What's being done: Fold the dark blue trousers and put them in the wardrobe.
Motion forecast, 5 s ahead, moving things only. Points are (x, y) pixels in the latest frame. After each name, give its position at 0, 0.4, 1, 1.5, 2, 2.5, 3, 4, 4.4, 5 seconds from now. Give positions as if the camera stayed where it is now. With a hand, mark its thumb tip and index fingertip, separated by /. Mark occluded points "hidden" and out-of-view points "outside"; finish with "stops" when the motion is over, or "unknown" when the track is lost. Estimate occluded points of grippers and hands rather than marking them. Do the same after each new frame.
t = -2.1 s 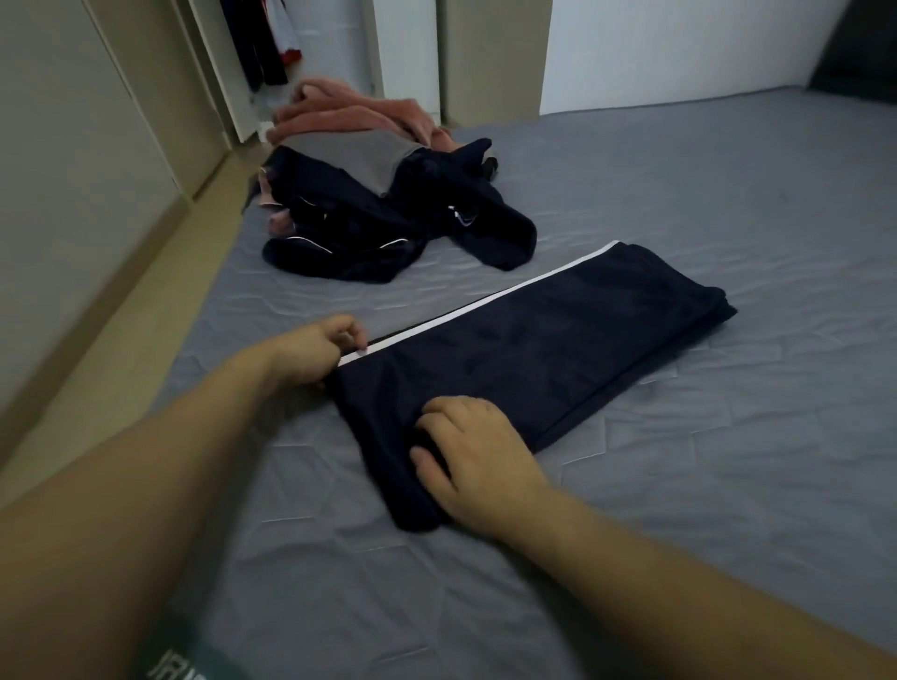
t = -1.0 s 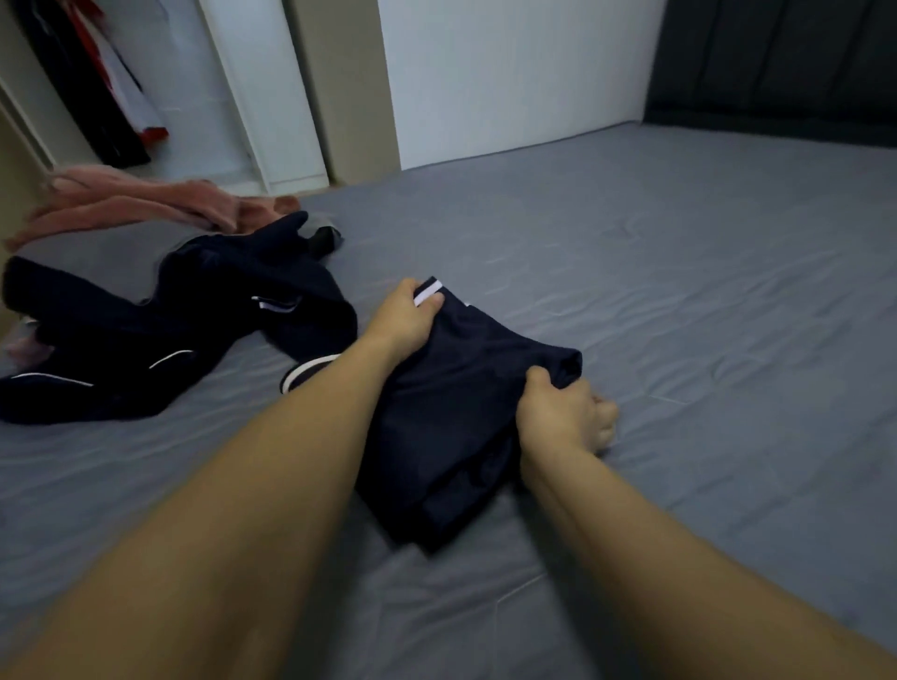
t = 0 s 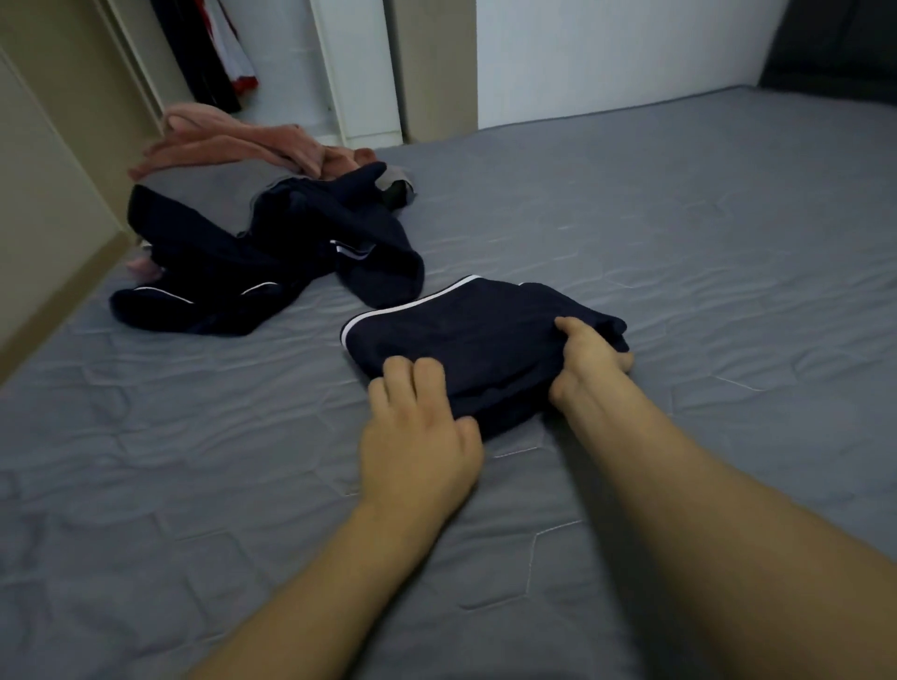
dark blue trousers with white stripe: (476, 344) (479, 346) (473, 351) (487, 349) (494, 359) (504, 355) (273, 298) hidden hidden outside
left hand: (459, 421)/(437, 397) (403, 398)/(417, 354) (391, 415)/(395, 416) (438, 419)/(443, 422) (474, 304)/(460, 310) (513, 303)/(478, 325) (240, 283)/(292, 318) unknown
right hand: (551, 315)/(607, 340) (587, 327)/(613, 322) (588, 351)/(594, 346) (581, 342)/(598, 357) (568, 311)/(627, 359) (549, 328)/(574, 368) (260, 201)/(270, 176) unknown

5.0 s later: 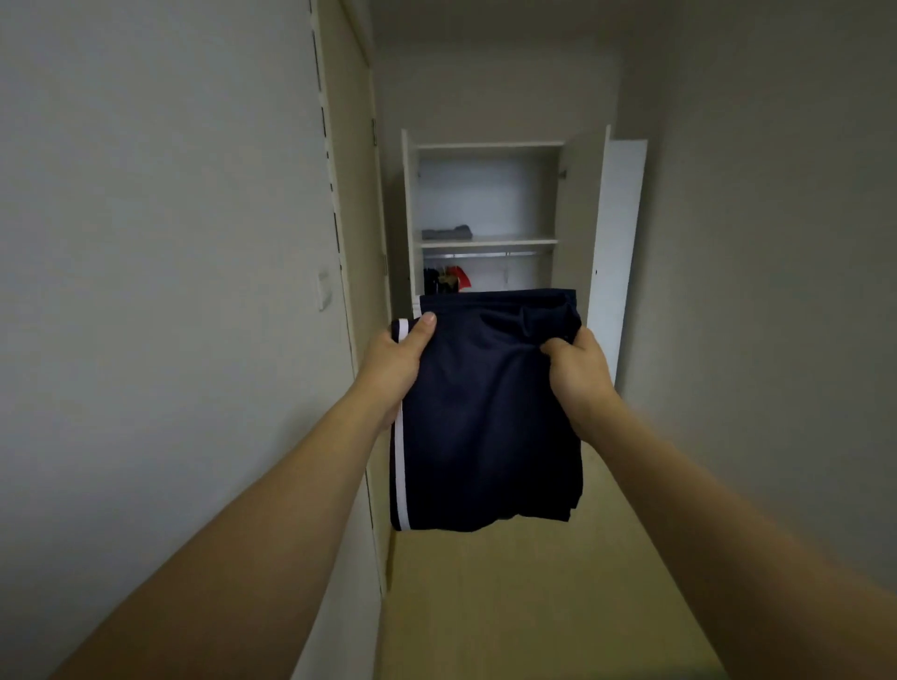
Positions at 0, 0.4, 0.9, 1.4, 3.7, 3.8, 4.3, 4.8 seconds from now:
dark blue trousers with white stripe: (488, 411) (498, 316) (485, 272) (497, 242) (493, 229) stops
left hand: (434, 311)/(438, 324) (477, 262)/(472, 271) (471, 238)/(470, 246) (483, 217)/(482, 222) (490, 228)/(485, 225) (494, 223)/(490, 218) (533, 219)/(535, 207) (589, 225)/(594, 209)
right hand: (549, 342)/(547, 321) (537, 279)/(532, 280) (507, 246)/(503, 247) (511, 222)/(507, 222) (503, 227)/(506, 228) (510, 224)/(515, 222) (545, 218)/(552, 208) (599, 227)/(610, 214)

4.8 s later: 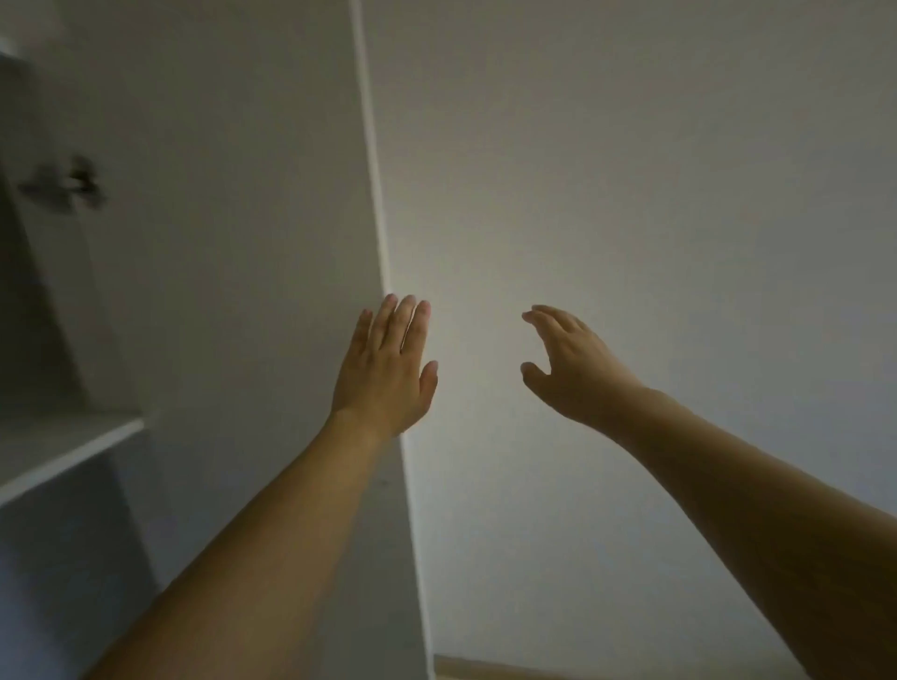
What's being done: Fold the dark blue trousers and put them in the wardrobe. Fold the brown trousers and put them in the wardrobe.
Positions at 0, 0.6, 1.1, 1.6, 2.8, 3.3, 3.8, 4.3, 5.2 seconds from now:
left hand: (433, 359)/(419, 301) outside/(874, 437) outside outside outside outside unknown
right hand: (523, 360)/(526, 308) outside outside outside outside outside unknown

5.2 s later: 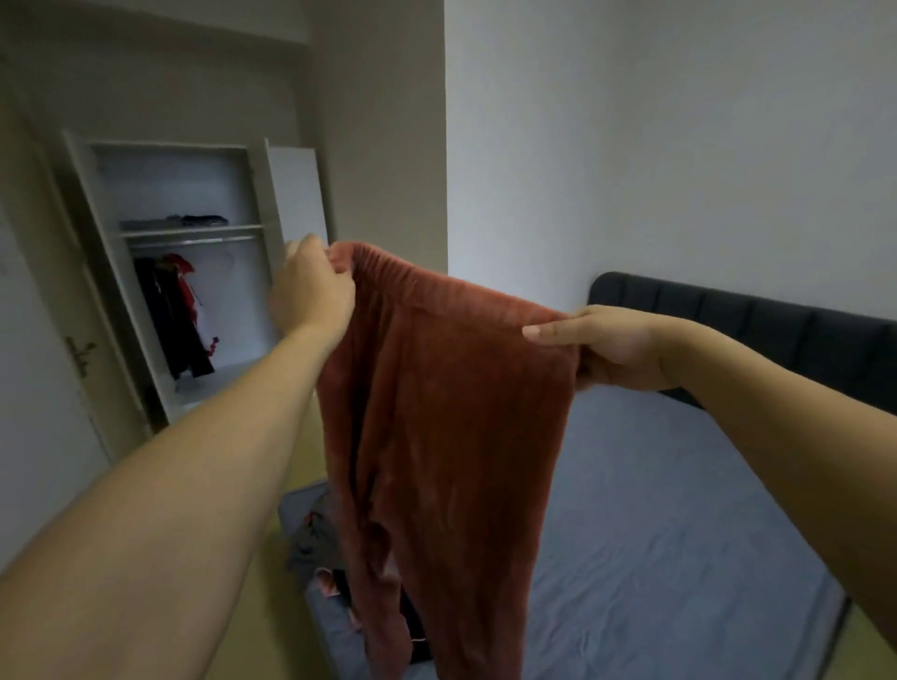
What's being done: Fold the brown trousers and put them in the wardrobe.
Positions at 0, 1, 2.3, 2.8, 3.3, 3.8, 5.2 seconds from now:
reddish-brown fleece trousers: (442, 449) outside (628, 656) (626, 657) (612, 651) (616, 654) outside
left hand: (339, 257)/(326, 262) (616, 565)/(609, 558) (614, 589)/(594, 581) (593, 615)/(581, 593) (574, 570)/(566, 555) (623, 646)/(595, 620) outside
right hand: (524, 336)/(518, 355) (709, 645)/(719, 654) (665, 596)/(667, 586) (658, 575)/(651, 569) (629, 566)/(636, 548) (625, 596)/(622, 574) outside/(534, 677)

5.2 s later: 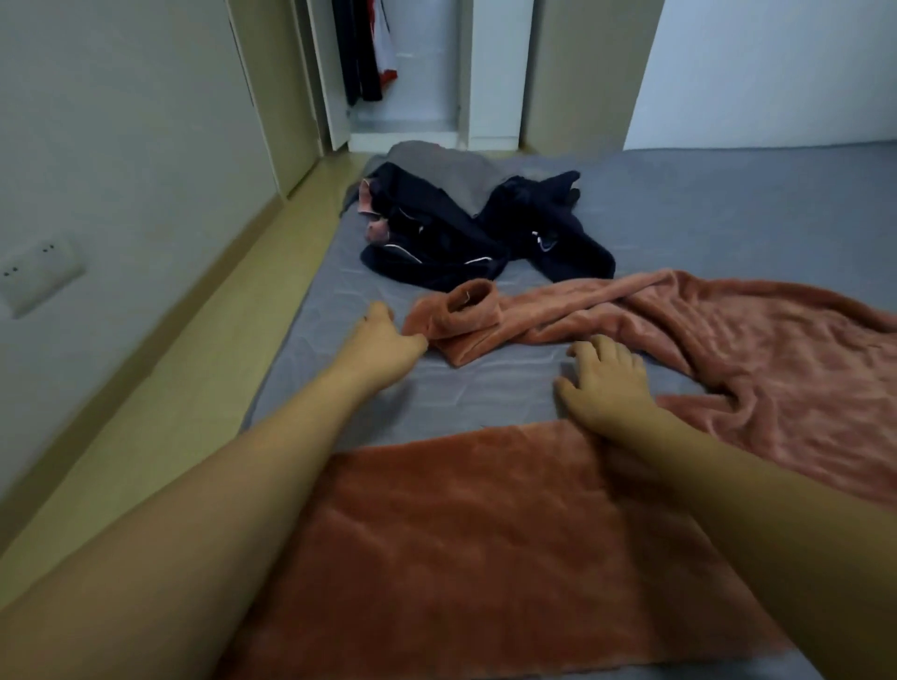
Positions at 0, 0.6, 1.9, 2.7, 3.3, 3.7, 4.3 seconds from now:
reddish-brown fleece trousers: (701, 421) (698, 413) (696, 397) (704, 400) (690, 372) (613, 351) (595, 364)
left hand: (424, 337)/(390, 313) (415, 297)/(393, 267) (671, 305)/(663, 286) (631, 292)/(591, 282) (440, 308)/(414, 295) (347, 281)/(327, 282) (339, 289)/(331, 302)
right hand: (560, 378)/(574, 353) (620, 371)/(631, 353) (808, 301)/(840, 297) (846, 327)/(863, 301) (596, 360)/(590, 322) (492, 359)/(480, 342) (492, 369)/(486, 357)

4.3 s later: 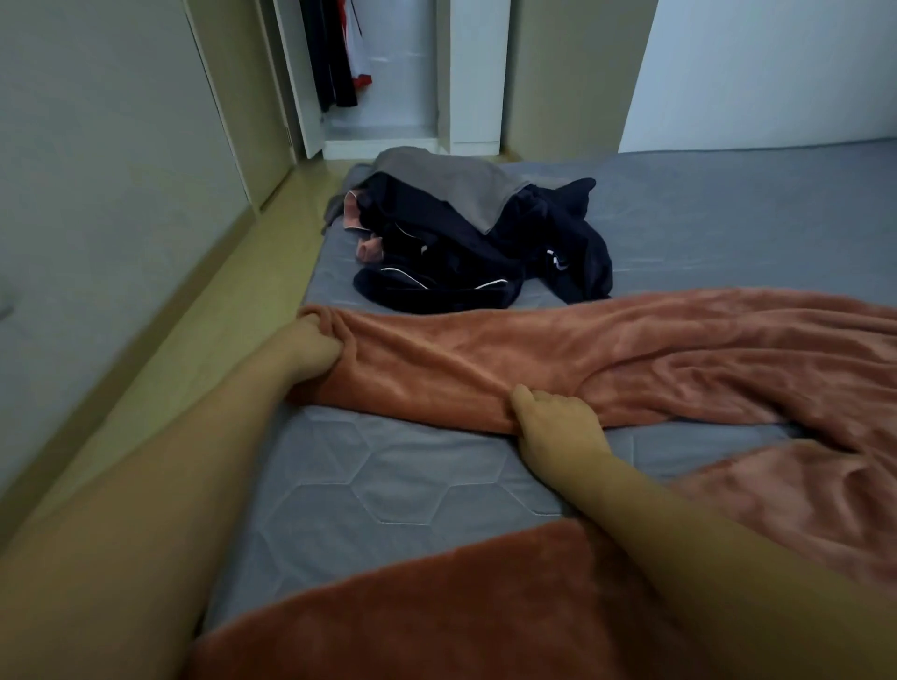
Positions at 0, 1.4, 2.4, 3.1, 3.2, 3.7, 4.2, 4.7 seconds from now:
reddish-brown fleece trousers: (659, 414) (761, 444) (887, 527) outside outside outside outside outside
left hand: (332, 328)/(322, 342) (682, 345)/(654, 315) outside outside outside/(886, 636) outside outside outside
right hand: (527, 421)/(518, 405) outside outside outside outside (582, 515)/(566, 497) (488, 525)/(515, 547) (385, 575)/(423, 580)

